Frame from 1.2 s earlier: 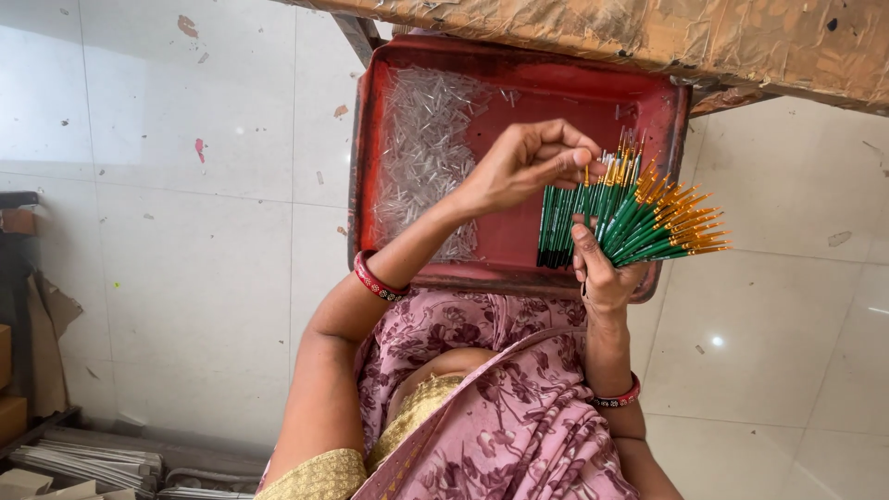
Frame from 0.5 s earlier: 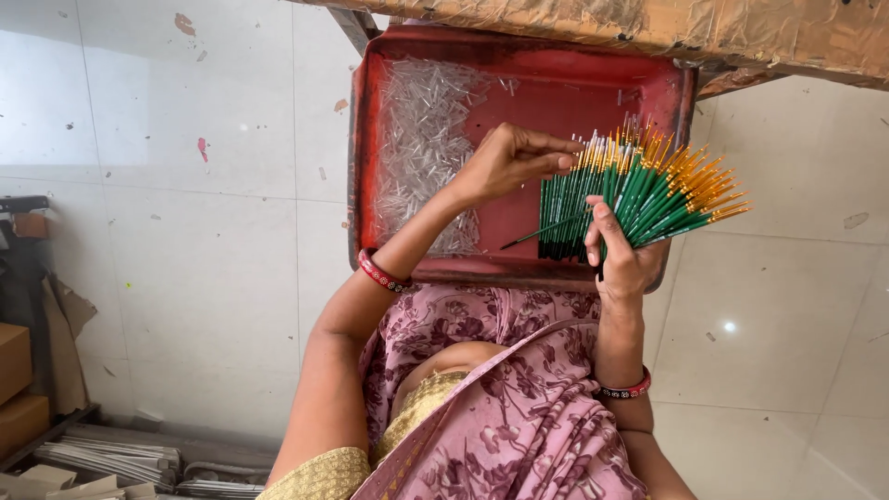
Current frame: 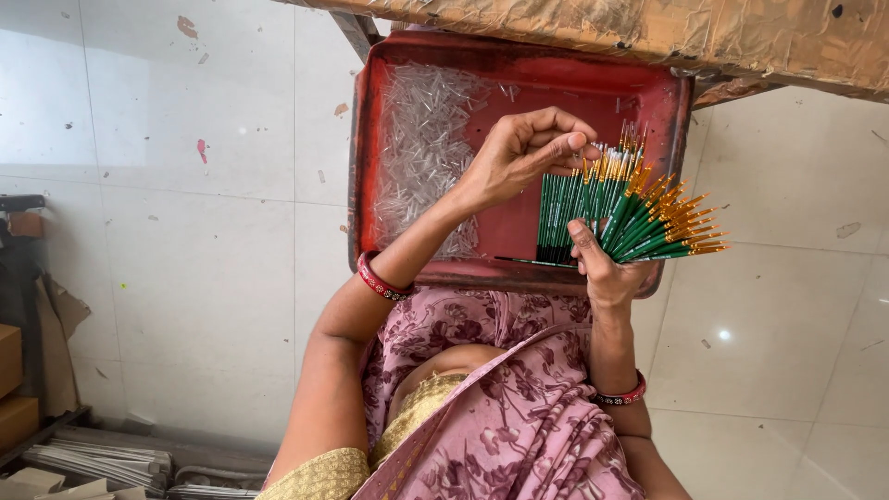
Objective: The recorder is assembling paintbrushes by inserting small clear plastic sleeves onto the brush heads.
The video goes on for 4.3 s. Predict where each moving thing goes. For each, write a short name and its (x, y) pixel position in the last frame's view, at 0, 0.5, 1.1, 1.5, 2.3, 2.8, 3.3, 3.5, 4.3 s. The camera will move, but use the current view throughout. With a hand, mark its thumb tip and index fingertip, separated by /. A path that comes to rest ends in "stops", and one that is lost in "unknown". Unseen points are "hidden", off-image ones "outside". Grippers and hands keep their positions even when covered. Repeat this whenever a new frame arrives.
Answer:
bunch of green paintbrushes: (645, 226) (622, 222) (616, 196) (565, 201) (641, 188) (634, 228) (580, 212) (635, 207) (642, 231)
left hand: (574, 137)/(588, 134) (572, 151)/(576, 142) (441, 116)/(441, 113) (467, 149)/(469, 147) (491, 133)/(494, 127) (563, 140)/(582, 134) (556, 147)/(560, 142) (540, 156)/(539, 133) (572, 140)/(585, 130)
right hand: (579, 222)/(599, 225) (575, 216)/(590, 219) (581, 201)/(579, 202) (534, 213)/(529, 221) (600, 191)/(593, 189) (571, 227)/(576, 226) (565, 216)/(573, 226) (590, 203)/(599, 199) (588, 220)/(588, 207)

